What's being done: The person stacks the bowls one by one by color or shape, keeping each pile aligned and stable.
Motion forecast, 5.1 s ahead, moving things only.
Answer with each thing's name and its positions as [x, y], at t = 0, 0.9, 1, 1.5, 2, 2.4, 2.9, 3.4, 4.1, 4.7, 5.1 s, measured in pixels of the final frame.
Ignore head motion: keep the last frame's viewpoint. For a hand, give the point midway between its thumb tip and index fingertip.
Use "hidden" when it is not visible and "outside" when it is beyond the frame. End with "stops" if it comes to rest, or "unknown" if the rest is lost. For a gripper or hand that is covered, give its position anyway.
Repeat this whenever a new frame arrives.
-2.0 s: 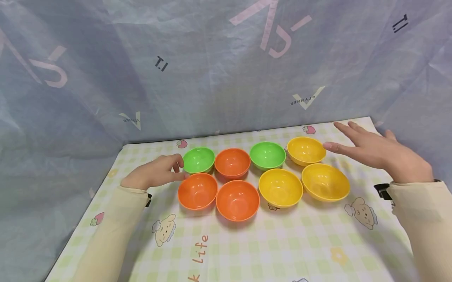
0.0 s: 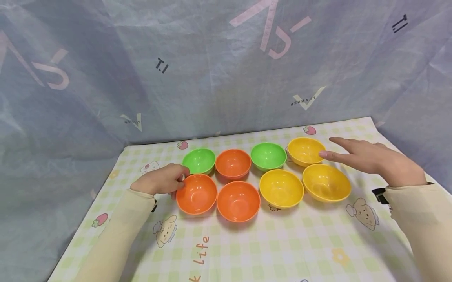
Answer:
orange plastic bowl: [196, 195] [198, 174] [201, 174] [222, 182] [233, 186] [236, 192] [237, 197] stops
left hand: [188, 186] [186, 159] [190, 158] [209, 164] [219, 170] [224, 175] [228, 179] [227, 180] [228, 182] [228, 184] [234, 192]
right hand: [330, 146] [333, 146] [333, 146] [331, 148] [329, 149] [328, 150] [327, 149] [322, 149] [322, 153] [322, 157] [324, 164]

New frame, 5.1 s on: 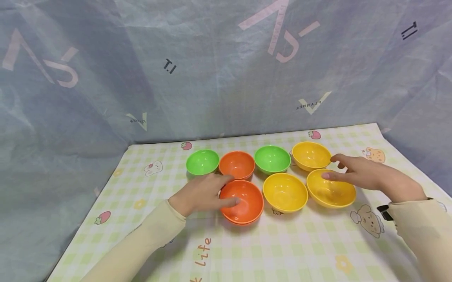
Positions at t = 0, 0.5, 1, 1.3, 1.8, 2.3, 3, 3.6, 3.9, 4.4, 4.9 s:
yellow plastic bowl: [331, 189] [331, 189] [331, 189] [331, 189] [331, 189] [332, 188] [308, 168] [277, 179] [267, 182] [253, 187] [246, 191]
left hand: [238, 194] [244, 205] [244, 204] [243, 203] [244, 205] [244, 205] [244, 203] [241, 201] [236, 202] [232, 189] [229, 192]
right hand: [329, 169] [330, 177] [330, 178] [333, 177] [333, 178] [338, 175] [319, 155] [288, 164] [278, 168] [265, 173] [258, 179]

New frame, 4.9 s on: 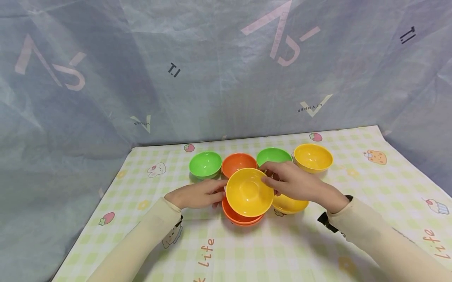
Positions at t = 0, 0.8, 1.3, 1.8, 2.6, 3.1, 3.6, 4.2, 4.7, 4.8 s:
yellow plastic bowl: [249, 192] [246, 197] [245, 199] stops
left hand: [232, 193] [233, 193] [234, 194] [234, 193] [234, 192] [233, 194] [239, 201] stops
right hand: [260, 179] [257, 185] [255, 184] [255, 185] [255, 186] [255, 188] [254, 187] [283, 157] [325, 128] [331, 128]

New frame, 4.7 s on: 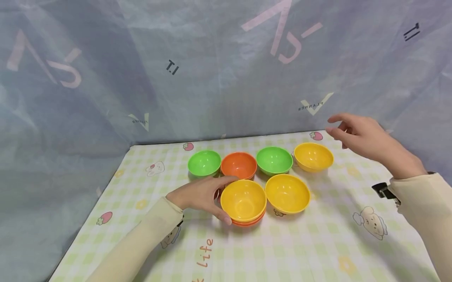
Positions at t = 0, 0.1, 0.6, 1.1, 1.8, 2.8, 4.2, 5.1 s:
yellow plastic bowl: [313, 157] [313, 157] [313, 157] [314, 157] [316, 159] [315, 149] [262, 175] [250, 186]
right hand: [326, 127] [332, 127] [331, 145] [324, 153] [328, 155] [328, 140] [274, 160] [263, 174]

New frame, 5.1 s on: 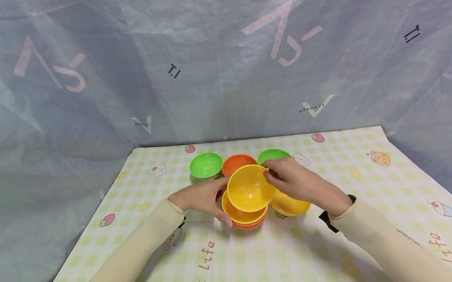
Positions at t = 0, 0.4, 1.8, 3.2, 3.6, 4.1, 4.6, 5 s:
yellow plastic bowl: [251, 188] [248, 190] [245, 197] stops
right hand: [264, 176] [262, 180] [254, 181] [257, 189] [263, 181] [287, 166] [297, 159] [296, 180]

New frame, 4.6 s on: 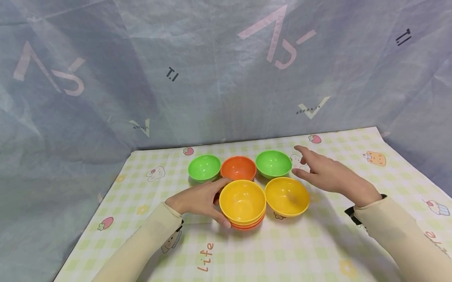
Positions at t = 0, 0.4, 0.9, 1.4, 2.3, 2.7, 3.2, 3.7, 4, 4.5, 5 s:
yellow plastic bowl: [287, 197] [287, 197] [285, 198] [286, 201] [287, 199] [289, 200] [290, 202] [289, 200] [289, 200] [288, 186] [283, 175]
right hand: [294, 160] [293, 181] [294, 187] [296, 188] [299, 191] [298, 190] [299, 191] [299, 191] [300, 189] [301, 178] [301, 164]

